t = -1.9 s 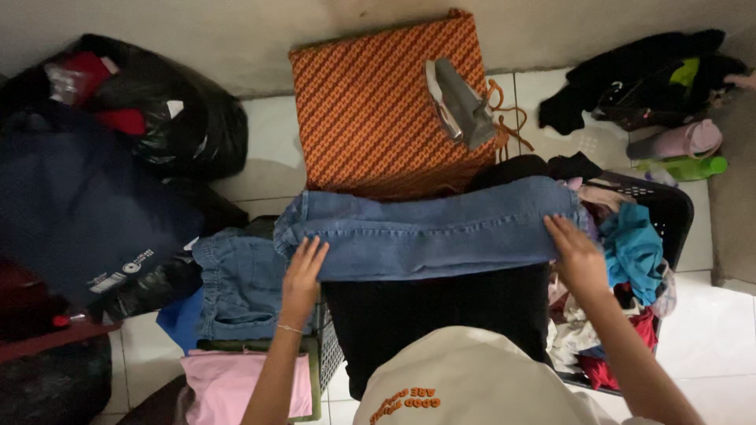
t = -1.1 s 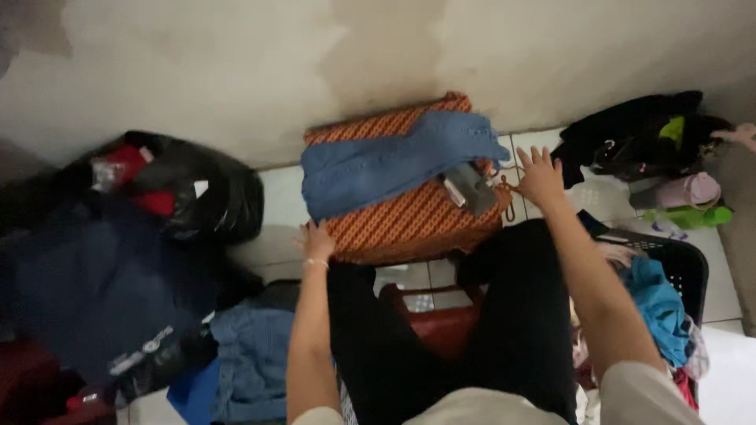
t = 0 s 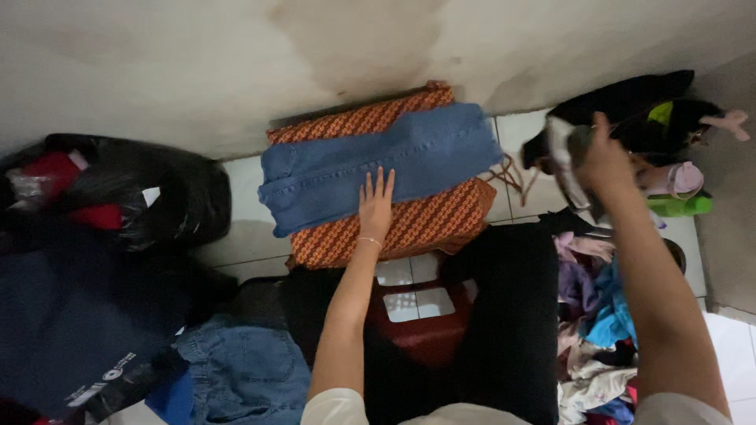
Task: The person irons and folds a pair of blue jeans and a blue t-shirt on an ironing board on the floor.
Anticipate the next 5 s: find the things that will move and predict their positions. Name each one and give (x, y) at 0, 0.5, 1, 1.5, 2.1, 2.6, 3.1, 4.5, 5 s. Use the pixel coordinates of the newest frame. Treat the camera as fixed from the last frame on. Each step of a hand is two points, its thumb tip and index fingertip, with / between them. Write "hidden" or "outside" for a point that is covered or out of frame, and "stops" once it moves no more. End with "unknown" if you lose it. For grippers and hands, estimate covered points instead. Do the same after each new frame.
blue jeans with elastic waistband: (378, 165) (375, 175) (381, 177) (374, 185) stops
grey clothes iron: (575, 163) (633, 203) (650, 228) (626, 195) (455, 185) (430, 159) (367, 169) (463, 200) (597, 262)
left hand: (381, 201)/(391, 168) (421, 196)/(428, 175) (463, 184)/(471, 162) (475, 190)/(477, 179) (382, 148)/(379, 141) (320, 217)/(300, 201) (328, 223)/(309, 209) (323, 239)/(316, 215) (337, 230)/(324, 212)
right hand: (583, 167)/(604, 117) (652, 203)/(667, 197) (660, 236)/(672, 234) (622, 188)/(643, 192) (433, 201)/(443, 179) (418, 173)/(430, 152) (348, 177)/(363, 155) (457, 212)/(463, 189) (634, 222)/(640, 228)

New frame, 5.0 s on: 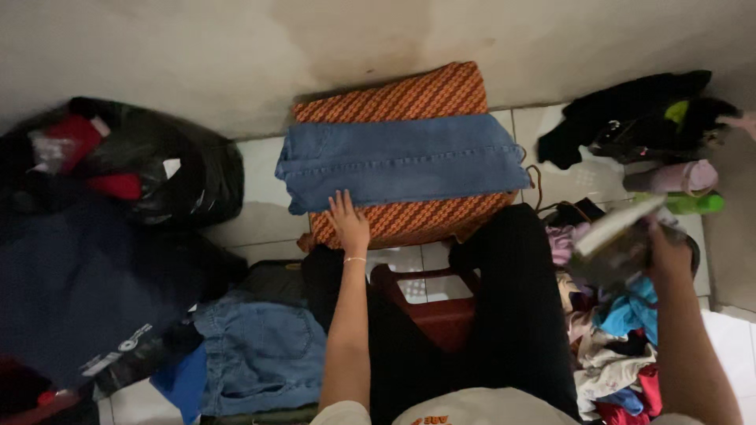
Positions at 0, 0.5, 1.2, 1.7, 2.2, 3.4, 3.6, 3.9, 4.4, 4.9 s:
blue jeans with elastic waistband: (402, 162) (402, 162) (402, 162) (399, 158) (369, 149) (361, 130) (404, 180) (403, 181) (398, 179) (396, 182)
grey clothes iron: (617, 244) (565, 293) hidden hidden hidden hidden hidden hidden hidden hidden
left hand: (357, 208)/(345, 190) (435, 205)/(437, 183) (438, 204)/(438, 183) (438, 205)/(438, 184) (341, 173)/(375, 172) (319, 197)/(315, 190) (412, 216)/(404, 205) (399, 218)/(395, 206) (391, 200)/(394, 198) (325, 205)/(314, 201)
right hand: (650, 213)/(654, 221) (536, 277)/(550, 300) (549, 190)/(548, 192) (503, 175)/(508, 173) (371, 203)/(372, 168) (434, 137)/(433, 96) (496, 181)/(505, 158) (445, 210)/(454, 179) (423, 209)/(403, 187) (425, 203)/(420, 181)

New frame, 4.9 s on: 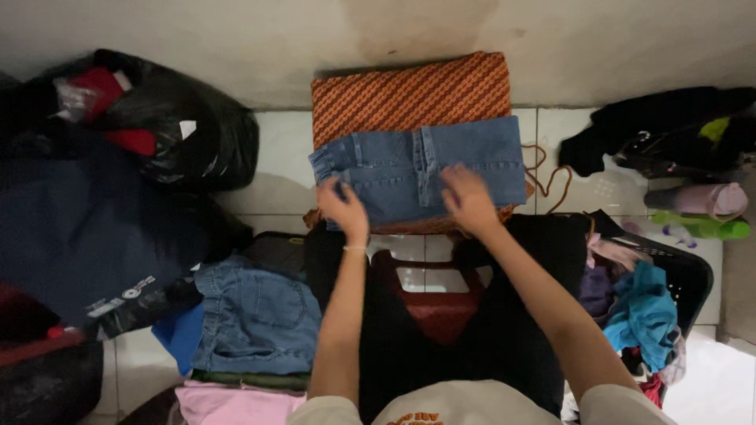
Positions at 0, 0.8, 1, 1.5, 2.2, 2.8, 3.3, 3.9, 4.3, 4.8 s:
grey clothes iron: hidden hidden hidden hidden hidden hidden hidden (607, 278) (634, 178) (453, 169)
left hand: (346, 186)/(335, 182) (330, 177)/(313, 176) (371, 185)/(356, 163) (412, 189)/(397, 170) (435, 190)/(416, 184) (433, 178)/(413, 182) (432, 180)/(413, 179) stops
right hand: (447, 193)/(444, 170) (469, 174)/(478, 147) (470, 172)/(479, 146) (481, 177)/(489, 148) (587, 208)/(594, 206) (529, 290)/(542, 294) (540, 287)/(562, 287) (590, 284)/(631, 285) (632, 194)/(663, 187) (449, 152)/(447, 130)

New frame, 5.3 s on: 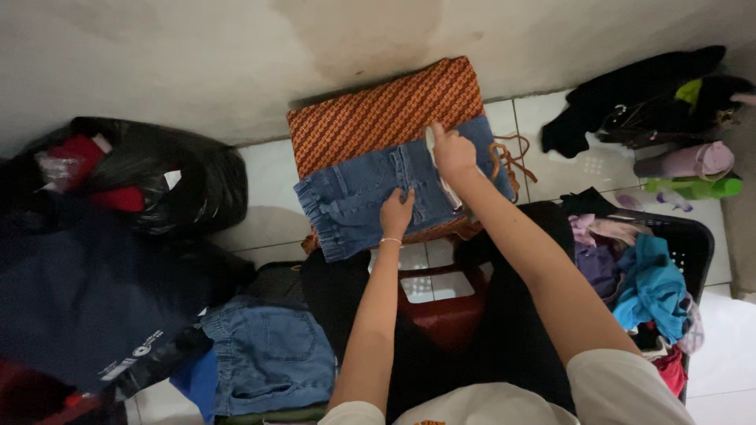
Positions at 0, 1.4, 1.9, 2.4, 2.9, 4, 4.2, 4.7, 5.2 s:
grey clothes iron: (451, 171) (467, 187) (464, 179) (459, 173) (462, 178) (500, 171) (610, 172) (657, 301) (600, 300)
left hand: (413, 190)/(403, 196) (410, 192)/(400, 200) (411, 192)/(400, 199) (362, 193)/(357, 197) (329, 187)/(314, 197) (328, 191)/(316, 190) (330, 188)/(318, 188) (332, 187)/(319, 188) (329, 194)/(314, 193)
right hand: (442, 142)/(439, 124) (429, 174)/(425, 151) (433, 171)/(427, 147) (434, 161)/(434, 147) (450, 165)/(457, 147) (493, 163)/(513, 133) (623, 184)/(645, 163) (682, 291)/(688, 294) (564, 275)/(553, 268)

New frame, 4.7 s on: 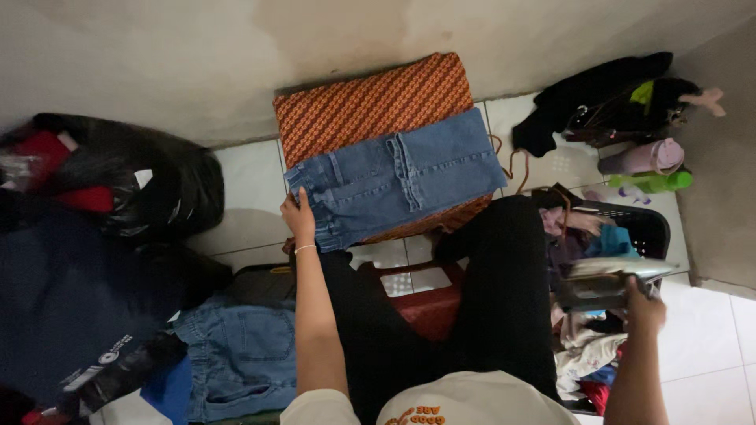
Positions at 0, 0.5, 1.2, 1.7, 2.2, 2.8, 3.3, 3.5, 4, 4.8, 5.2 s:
blue jeans with elastic waistband: (396, 178) (396, 178) (379, 175) (390, 178) (322, 191) (323, 193) (332, 197) (331, 195) (337, 184) (388, 147) (389, 146)
grey clothes iron: (612, 283) (561, 284) hidden hidden (557, 275) stops
left hand: (302, 188)/(289, 190) (298, 195)/(283, 195) (291, 187)/(272, 185) (414, 189)/(402, 165) (362, 196)/(362, 180) (370, 236)/(375, 230) (304, 201)/(285, 197) (304, 205)/(284, 202) (298, 185)/(269, 175) (358, 205)/(345, 204) (359, 199)/(351, 201)
right hand: (632, 272)/(638, 275) (529, 264)/(519, 258) (481, 155)/(494, 141) (464, 148)/(469, 133) (334, 190)/(351, 138) (319, 200)/(318, 170) (351, 209)/(347, 181) (354, 202)/(357, 170) (353, 177)/(365, 156) (406, 203)/(409, 179) (430, 197)/(439, 192)

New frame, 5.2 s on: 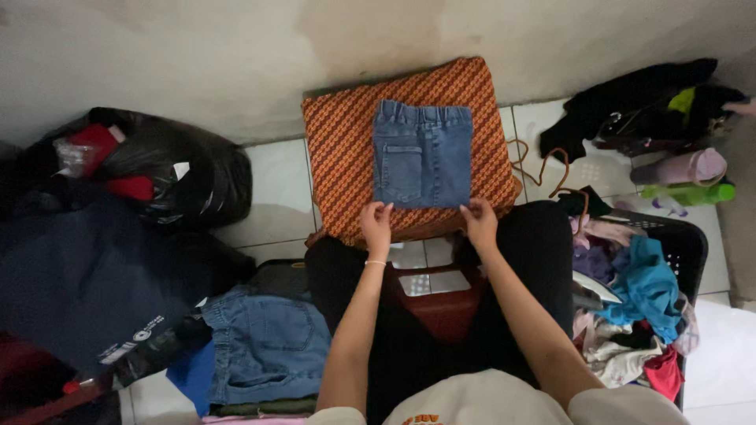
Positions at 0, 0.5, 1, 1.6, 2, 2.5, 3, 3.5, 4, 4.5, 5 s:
blue jeans with elastic waistband: (423, 155) (413, 161) (422, 162) (419, 166) stops
grey clothes iron: (592, 292) (592, 292) (592, 292) (592, 292) (592, 292) (592, 292) (592, 292) (594, 290) (599, 294) (651, 255) (533, 210)
turquoise blue t-shirt: (644, 287) (644, 287) (644, 287) (644, 287) (644, 287) (644, 287) (644, 287) (644, 287) (644, 287) (632, 243) (483, 137)
left hand: (391, 205)/(383, 207) (367, 206)/(362, 211) (387, 197)/(375, 198) (380, 196)/(369, 205) (376, 197)/(367, 203) (383, 212)/(371, 217) (384, 211)/(370, 214) (383, 216)/(375, 221) (384, 218)/(376, 222) (380, 227)/(372, 228) (383, 227)/(381, 228)
right hand: (461, 207)/(471, 202) (459, 211)/(467, 207) (462, 206)/(466, 208) (461, 210)/(473, 212) (463, 210)/(472, 212) (504, 207)/(502, 207) (565, 277)/(572, 280) (572, 254)/(591, 273) (568, 273)/(579, 292) (675, 231)/(677, 240) (521, 192)/(557, 195)

